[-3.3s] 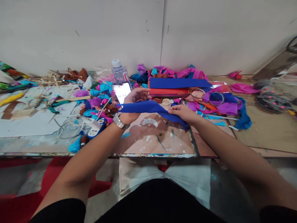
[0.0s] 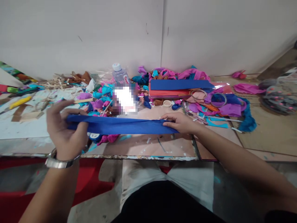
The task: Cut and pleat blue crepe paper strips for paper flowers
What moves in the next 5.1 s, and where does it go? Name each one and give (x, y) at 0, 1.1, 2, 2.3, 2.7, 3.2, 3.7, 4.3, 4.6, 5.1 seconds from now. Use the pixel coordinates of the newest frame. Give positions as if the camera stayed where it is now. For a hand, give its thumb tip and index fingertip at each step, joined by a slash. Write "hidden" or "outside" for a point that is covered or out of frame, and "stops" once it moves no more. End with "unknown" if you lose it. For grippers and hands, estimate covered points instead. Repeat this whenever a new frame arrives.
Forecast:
blue crepe paper strip: (125, 126) (131, 136) (159, 126) (157, 128) (157, 130) (158, 128) (158, 128) (158, 124) (158, 122) (156, 126)
left hand: (88, 124)/(76, 106) (89, 134)/(85, 147) (160, 121)/(161, 118) (157, 120)/(158, 121) (160, 125)/(160, 122) (157, 122)/(157, 123) (160, 122)/(157, 123) (153, 121)/(155, 115) (150, 115)/(155, 111) (156, 119)/(155, 118)
right hand: (163, 124)/(159, 121) (163, 126)/(160, 123) (166, 122)/(163, 119) (164, 125)/(162, 120) (164, 123)/(162, 124) (165, 121)/(163, 124) (164, 122)/(162, 122) (165, 119)/(165, 121) (167, 118)/(167, 120) (165, 121)/(164, 123)

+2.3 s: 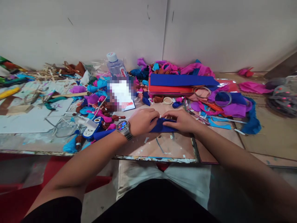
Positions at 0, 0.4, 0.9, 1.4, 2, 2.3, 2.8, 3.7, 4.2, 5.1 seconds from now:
blue crepe paper strip: (155, 127) (156, 130) (157, 127) (157, 127) (157, 123) (157, 121) (155, 125) (150, 135) (148, 137) (147, 128)
left hand: (157, 119)/(158, 120) (159, 124)/(160, 121) (156, 121)/(156, 122) (159, 121)/(156, 122) (152, 120)/(154, 114) (149, 113)/(155, 109) (155, 117)/(155, 117) (158, 123)/(158, 124) (159, 130)/(158, 128) (142, 119)/(142, 121)
right hand: (164, 124)/(162, 119) (164, 123)/(161, 123) (165, 120)/(163, 123) (164, 122)/(162, 121) (165, 119)/(165, 120) (167, 117)/(167, 119) (164, 121)/(164, 122) (162, 126)/(162, 122) (161, 128)/(162, 127) (164, 118)/(163, 119)

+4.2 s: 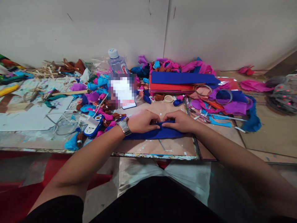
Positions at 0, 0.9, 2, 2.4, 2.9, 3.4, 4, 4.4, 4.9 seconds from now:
blue crepe paper strip: (149, 134) (148, 125) (142, 130) (139, 127) (138, 126) (138, 127) (139, 128) (140, 126) (138, 129)
left hand: (160, 128)/(159, 126) (143, 117)/(143, 119) (157, 119)/(156, 120) (156, 115)/(154, 117) (159, 115)/(158, 116) (159, 119)/(156, 116) (160, 116)/(156, 117) (156, 111)/(153, 114) (159, 117)/(156, 115)
right hand: (162, 126)/(163, 125) (165, 115)/(164, 117) (163, 124)/(160, 119) (165, 120)/(161, 117) (164, 118)/(162, 116) (166, 116)/(162, 115) (164, 120)/(163, 115) (169, 109)/(168, 112) (164, 114)/(165, 116)

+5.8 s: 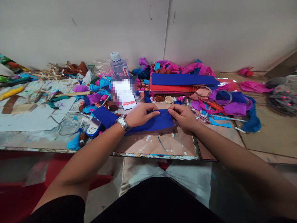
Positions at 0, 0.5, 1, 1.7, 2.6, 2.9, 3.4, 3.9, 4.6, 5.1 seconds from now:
blue crepe paper strip: (137, 128) (137, 127) (137, 126) (139, 123) (148, 110) (154, 111) (140, 130) (151, 122) (155, 114) (179, 115)
left hand: (160, 113)/(158, 114) (160, 112)/(157, 115) (159, 110)/(156, 112) (156, 108)/(152, 110) (141, 104)/(135, 104) (124, 119)/(122, 118) (119, 126)/(122, 122) (111, 106)/(110, 85) (167, 133)/(159, 107) (152, 132)/(153, 129)
right hand: (168, 110)/(170, 116) (167, 112)/(167, 113) (172, 105)/(172, 112) (172, 105)/(173, 104) (189, 91)/(192, 92) (192, 89)/(194, 90) (167, 101)/(155, 98) (138, 115)/(139, 111) (154, 92)/(158, 92) (184, 104)/(186, 100)

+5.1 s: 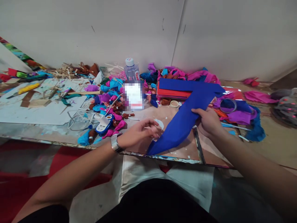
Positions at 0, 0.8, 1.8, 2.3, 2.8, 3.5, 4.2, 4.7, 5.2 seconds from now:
blue crepe paper strip: (185, 119) (152, 125) (143, 126) (139, 128) (138, 126) stops
left hand: (160, 133)/(160, 131) (126, 125)/(122, 129) (177, 139)/(177, 126) (176, 141)/(175, 126) (174, 137)/(173, 122) (174, 135)/(172, 122) (173, 135)/(173, 121) (172, 133)/(172, 122) (172, 133)/(173, 121)
right hand: (191, 109)/(193, 105) (188, 122)/(189, 121) (178, 116)/(177, 117) (176, 120)/(176, 121) (174, 121)/(174, 121) (174, 123)/(173, 123) (178, 123)/(172, 123) stops

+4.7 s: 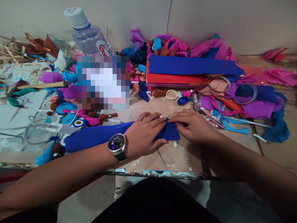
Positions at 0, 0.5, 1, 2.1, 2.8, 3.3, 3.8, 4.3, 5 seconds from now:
right hand: (178, 124)/(167, 124) (178, 124)/(168, 123) (177, 124)/(167, 124) (177, 123)/(169, 123) (178, 124)/(168, 122) (183, 125)/(176, 127) (181, 124)/(170, 121) (180, 125)/(170, 124) (177, 125)/(176, 126)

